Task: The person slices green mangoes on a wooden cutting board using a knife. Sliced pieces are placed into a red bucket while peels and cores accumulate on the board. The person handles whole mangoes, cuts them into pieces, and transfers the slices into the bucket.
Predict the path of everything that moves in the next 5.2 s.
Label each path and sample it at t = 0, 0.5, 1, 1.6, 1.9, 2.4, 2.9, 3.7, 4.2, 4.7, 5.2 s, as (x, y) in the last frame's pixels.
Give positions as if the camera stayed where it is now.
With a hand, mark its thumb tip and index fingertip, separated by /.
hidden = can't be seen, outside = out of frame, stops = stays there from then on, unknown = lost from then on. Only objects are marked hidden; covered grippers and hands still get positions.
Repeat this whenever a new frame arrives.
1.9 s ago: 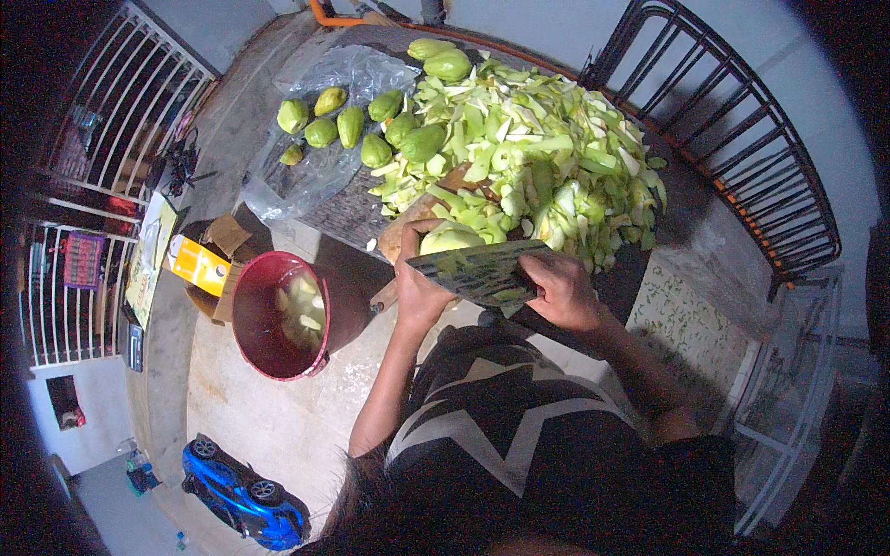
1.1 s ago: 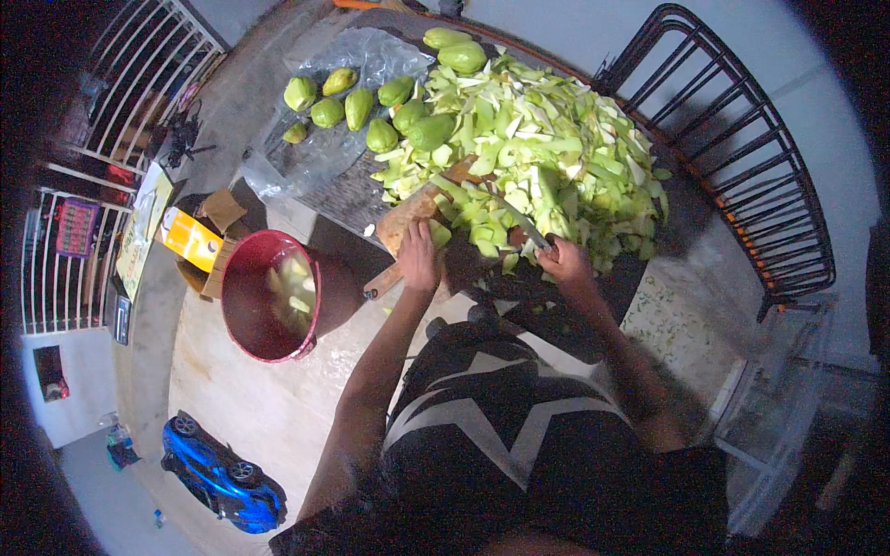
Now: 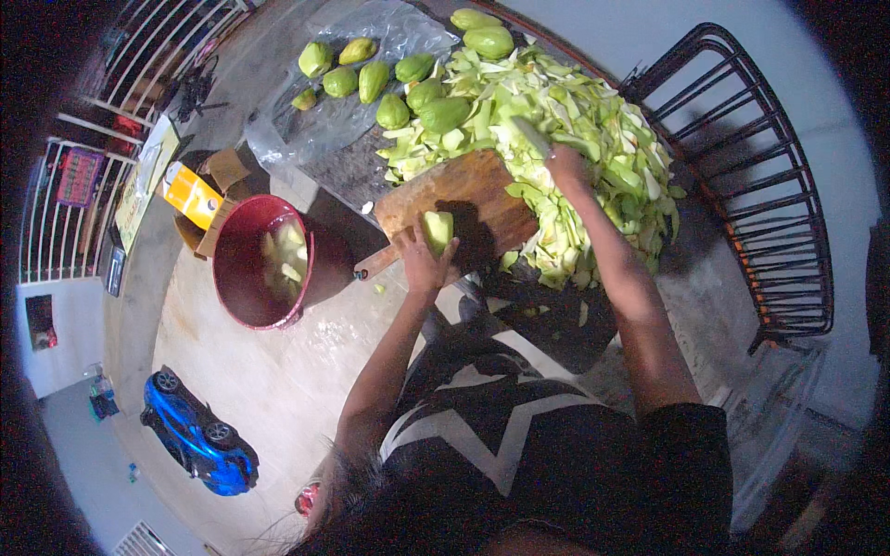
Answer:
cleaver knife: (533, 138) (523, 202) (520, 211) (527, 207) (544, 202) (522, 239) (525, 234) (488, 214) (492, 214) (484, 217) (504, 201)
peeled green mango: (438, 231) (483, 227) (491, 211) (499, 193) (503, 193) (484, 213) (481, 219) (463, 219) (467, 218) (464, 221) (444, 225)
left hand: (456, 241)/(415, 213) (480, 246)/(454, 220) (487, 219)/(464, 206) (487, 208)/(473, 190) (487, 193)/(476, 175) (484, 210)/(458, 184) (481, 205)/(466, 176) (461, 217)/(448, 196) (469, 218)/(455, 196) (470, 223)/(454, 200) (440, 230)/(428, 214)
right hand: (545, 158)/(552, 155) (531, 227)/(541, 228) (526, 238)/(536, 240) (534, 232)/(542, 240) (547, 228)/(558, 231) (533, 263)/(546, 264) (532, 263)/(542, 265) (486, 243)/(494, 253) (494, 247)/(502, 257) (480, 251)/(489, 256) (500, 229)/(509, 236)

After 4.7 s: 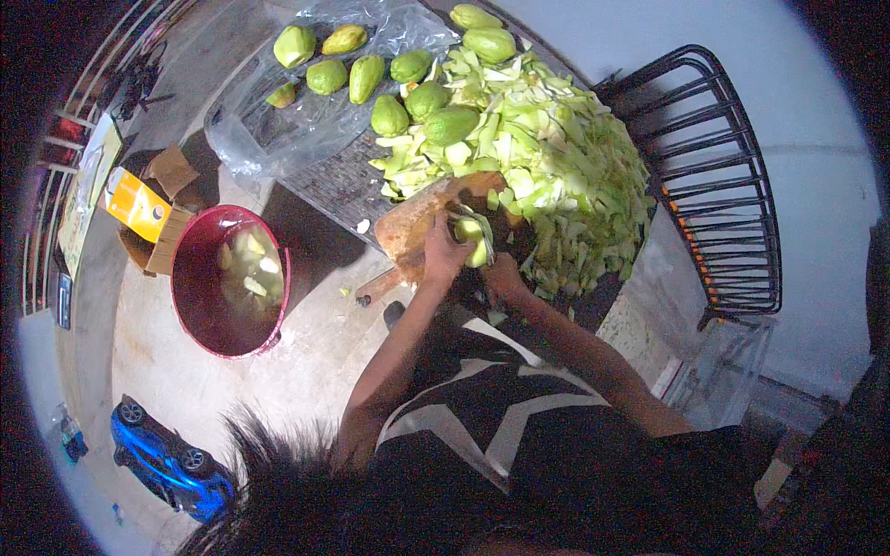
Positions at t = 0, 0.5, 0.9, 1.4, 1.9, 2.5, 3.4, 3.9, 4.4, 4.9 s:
cleaver knife: (480, 231) (505, 218) (509, 249) (480, 246) (523, 239) (477, 249) (456, 238) (457, 242) (449, 239) (466, 250)
peeled green mango: (470, 240) (445, 243) (449, 239) (453, 248) (458, 241) (456, 254) (451, 241) (480, 266) (480, 266) (457, 248)
peeled mango half: hidden (483, 228) (499, 225) (495, 225) (515, 198) stops
left hand: (473, 242)/(455, 217) (438, 246)/(422, 229) (451, 244)/(423, 222) (453, 251)/(422, 234) (455, 247)/(428, 224) (448, 256)/(428, 241) (451, 254)/(430, 235) (487, 184)/(468, 151) (443, 213)/(416, 195) (447, 261)/(418, 232)
right hand: (478, 266)/(485, 269) (501, 246)/(509, 253) (507, 278)/(517, 281) (488, 274)/(502, 277) (522, 263)/(533, 265) (487, 275)/(499, 281) (470, 265)/(478, 265) (467, 257)/(468, 255) (465, 258)/(470, 261) (470, 280)/(479, 285)

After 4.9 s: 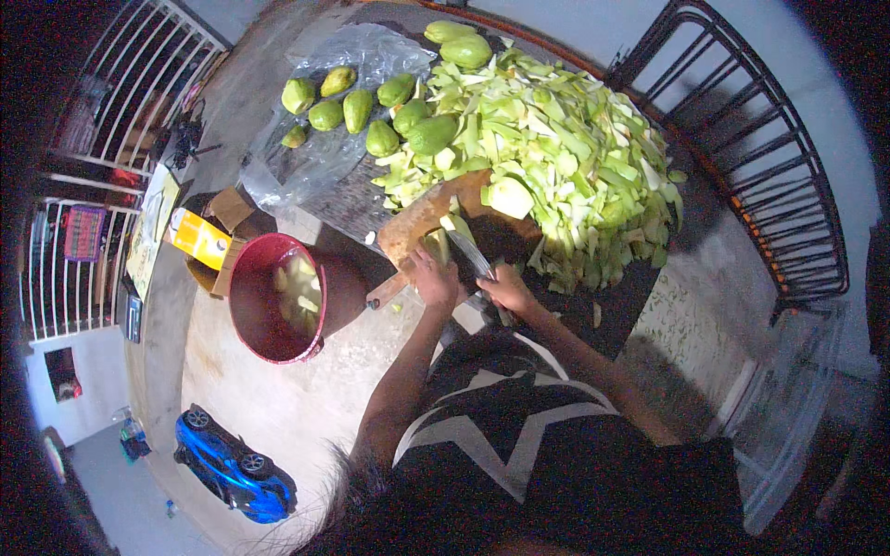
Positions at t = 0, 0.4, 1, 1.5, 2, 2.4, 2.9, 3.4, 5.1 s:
cleaver knife: (470, 252) (485, 230) (454, 246) (449, 257) (445, 254) (462, 249) (482, 246) (483, 256) (574, 163)
peeled green mango: (437, 246) (430, 243) (433, 240) (447, 241) (443, 238) (426, 246) (412, 256) (338, 267) (376, 259)
peeled mango wedge: (456, 228) (469, 217) stops
left hand: (454, 265)/(422, 240) (433, 260)/(412, 240) (428, 250)/(412, 241) (425, 246)/(410, 240) (427, 247)/(413, 241) (409, 254)/(407, 250) (397, 266)/(406, 258) (350, 270)/(343, 262) (375, 246)/(391, 234)
right hand: (477, 281)/(489, 286) (495, 260)/(509, 260) (477, 264)/(479, 258) (463, 277)/(469, 269) (460, 277)/(465, 271) (474, 267)/(482, 273) (493, 272)/(503, 269) (490, 288)/(502, 276) (567, 187)/(569, 195)

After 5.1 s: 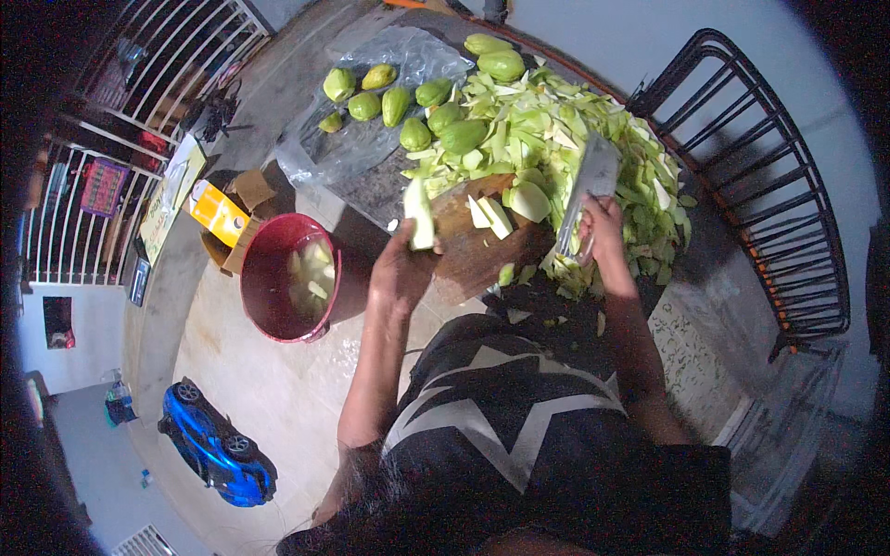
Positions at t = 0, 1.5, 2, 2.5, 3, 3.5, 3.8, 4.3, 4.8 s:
cleaver knife: (595, 174) (565, 162) (599, 203) (579, 229) (565, 245) (494, 246) (481, 244) (471, 244) (534, 227)
peeled green mango: (419, 214) (454, 221) (292, 264) hidden hidden hidden hidden hidden hidden
peeled mango wedge: (495, 217) (495, 217) (495, 217) (495, 217) (491, 214) (466, 238) (462, 235) (454, 241) (392, 242)
left hand: (407, 221)/(422, 213) (441, 230)/(463, 219) (291, 266)/(302, 257) (497, 238)/(475, 223) (498, 229)/(477, 206) (463, 251)/(453, 233) (464, 245)/(450, 230) (464, 249)/(447, 234) (388, 254)/(380, 244)
right hand: (587, 195)/(588, 203) (581, 200)/(586, 200) (593, 234)/(600, 246) (577, 262)/(584, 265) (568, 274)/(577, 272) (505, 267)/(515, 267) (498, 270)/(505, 264) (491, 262)/(493, 262) (538, 250)/(549, 262)

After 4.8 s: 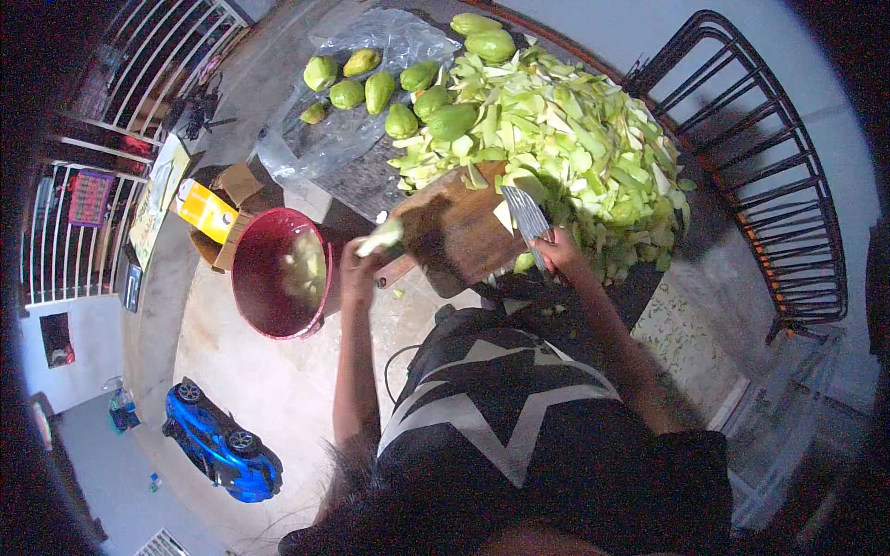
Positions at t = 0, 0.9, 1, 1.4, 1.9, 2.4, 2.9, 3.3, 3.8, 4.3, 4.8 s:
cleaver knife: (527, 215) (576, 251) (582, 251) (577, 230) (520, 235) (529, 237) (500, 226) (499, 228) (507, 227) (496, 235) (469, 239)
peeled mango half: (527, 188) (527, 188) (527, 188) (505, 186) (478, 214) (499, 204) (483, 229) (484, 227) (489, 225) (459, 240) (443, 237)
left hand: (376, 250)/(368, 239) (500, 171)/(489, 152) (504, 144)/(495, 127) (504, 205)/(500, 174) (474, 227)/(456, 210) (504, 211)/(476, 196) (484, 241)/(468, 221) (487, 240)/(470, 218) (494, 238)/(477, 220) (464, 245)/(461, 236) (443, 244)/(428, 231)
right hand: (532, 239)/(544, 251) (575, 280)/(579, 283) (578, 280)/(582, 283) (578, 259)/(583, 259) (529, 262)/(537, 259) (532, 260)/(540, 261) (503, 249)/(512, 251) (504, 254)/(513, 252) (505, 256)/(520, 263) (501, 263)/(513, 264) (488, 265)/(495, 261)

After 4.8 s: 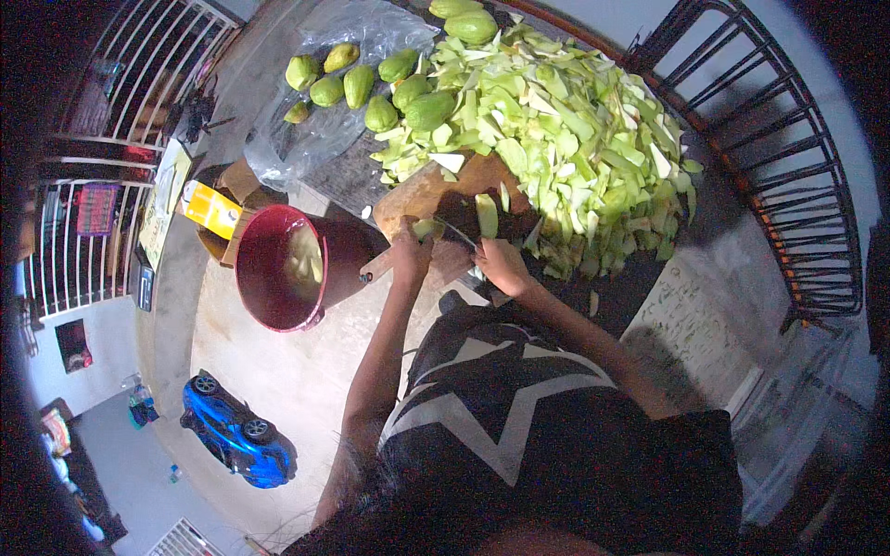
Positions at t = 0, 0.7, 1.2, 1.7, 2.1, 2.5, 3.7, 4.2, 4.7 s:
cleaver knife: (455, 231) (449, 233) (466, 226) (445, 248) (454, 225) (514, 176) (409, 209) (505, 141) (522, 207)
peeled mango half: (427, 229) (426, 227) (423, 240) (427, 237) (426, 238) (322, 242) (364, 189) (339, 205) hidden
left hand: (429, 236)/(414, 224) (432, 230)/(418, 221) (422, 245)/(408, 235) (423, 242)/(412, 235) (422, 242)/(416, 233) (325, 251)/(320, 242) (384, 221)/(339, 205) (338, 216)/(339, 207) (394, 235)/(394, 236)
right hand: (474, 256)/(482, 253) (464, 251)/(466, 246) (481, 249)/(491, 246) (468, 258)/(475, 255) (472, 242)/(481, 245) (514, 205)/(527, 214) (453, 225)/(445, 215) (516, 179)/(530, 174) (527, 238)/(537, 245)

